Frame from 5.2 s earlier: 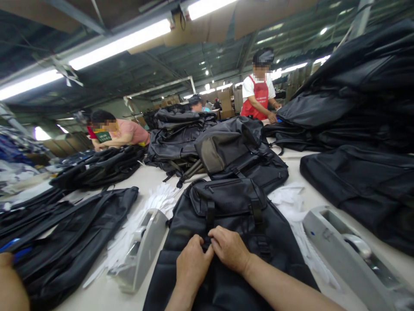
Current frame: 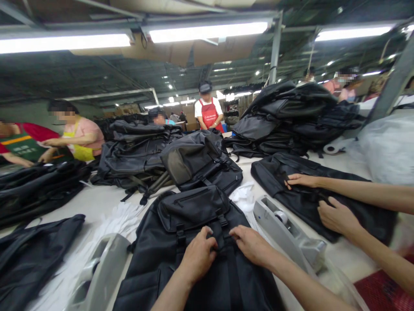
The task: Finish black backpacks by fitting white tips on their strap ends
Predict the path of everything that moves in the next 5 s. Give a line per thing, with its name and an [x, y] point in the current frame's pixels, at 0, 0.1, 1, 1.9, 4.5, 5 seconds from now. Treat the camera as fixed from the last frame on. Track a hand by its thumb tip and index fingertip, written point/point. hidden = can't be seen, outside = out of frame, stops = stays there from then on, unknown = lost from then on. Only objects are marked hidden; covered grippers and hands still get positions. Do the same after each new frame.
black backpack with buckled flap: [201, 257] [202, 258] [203, 254] [202, 246] [196, 241] [196, 241]
left hand: [212, 253]/[218, 250] [214, 256]/[223, 254] [207, 242]/[208, 241] [191, 224]/[194, 220] [192, 218]/[196, 219] [193, 218]/[194, 213]
right hand: [241, 239]/[229, 236] [240, 239]/[224, 235] [239, 228]/[225, 216] [216, 212]/[211, 212] unknown

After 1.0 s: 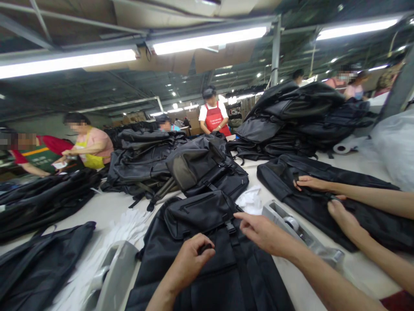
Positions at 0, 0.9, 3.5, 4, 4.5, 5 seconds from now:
black backpack with buckled flap: [210, 263] [209, 255] [203, 250] [204, 249] [205, 249] [206, 245]
left hand: [214, 251]/[215, 250] [197, 232]/[200, 227] [198, 225]/[202, 226] [199, 225]/[201, 220] [200, 220]/[201, 217] [198, 217]/[195, 215]
right hand: [247, 236]/[232, 223] [222, 219]/[217, 219] unknown

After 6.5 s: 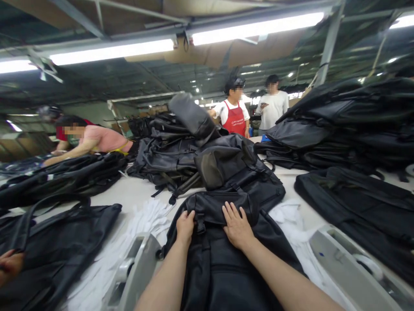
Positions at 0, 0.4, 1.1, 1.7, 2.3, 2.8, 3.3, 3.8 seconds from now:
black backpack with buckled flap: [225, 257] [230, 264] [231, 276] [234, 276] [240, 296] [240, 296] [239, 307] outside
left hand: [195, 208]/[196, 210] [194, 230]/[192, 232] [209, 265]/[205, 252] outside unknown
right hand: [225, 224]/[223, 207] [228, 225]/[221, 210] [207, 233]/[204, 222] [223, 231]/[216, 227] outside [246, 287]/[242, 275] [202, 261]/[215, 254] [204, 259]/[213, 252]

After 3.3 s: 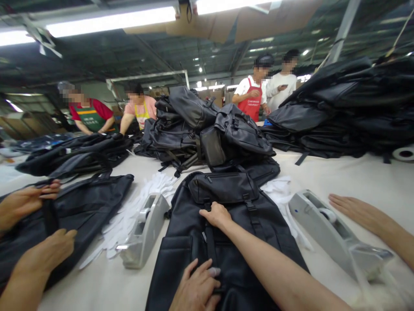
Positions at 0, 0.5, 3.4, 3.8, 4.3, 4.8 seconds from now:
left hand: [211, 297]/[219, 289] [212, 296]/[220, 289] [185, 248]/[188, 249] [213, 211]/[212, 200] [203, 202]/[206, 197] [207, 207]/[209, 200]
right hand: [201, 213]/[211, 210] [202, 213]/[210, 210] [252, 199]/[244, 195] [270, 284]/[254, 276] [274, 288]/[260, 280] [290, 243]/[283, 239]

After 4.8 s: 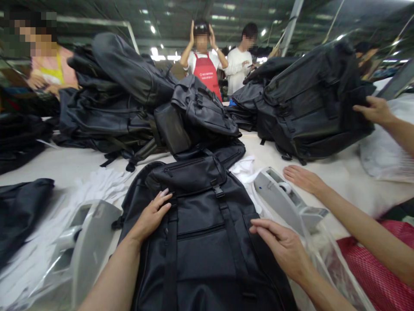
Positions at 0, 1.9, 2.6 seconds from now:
black backpack with buckled flap: [197, 229] [197, 229] [178, 208]
right hand: [258, 228]/[252, 224] [258, 231]/[253, 218] [147, 181]/[145, 179]

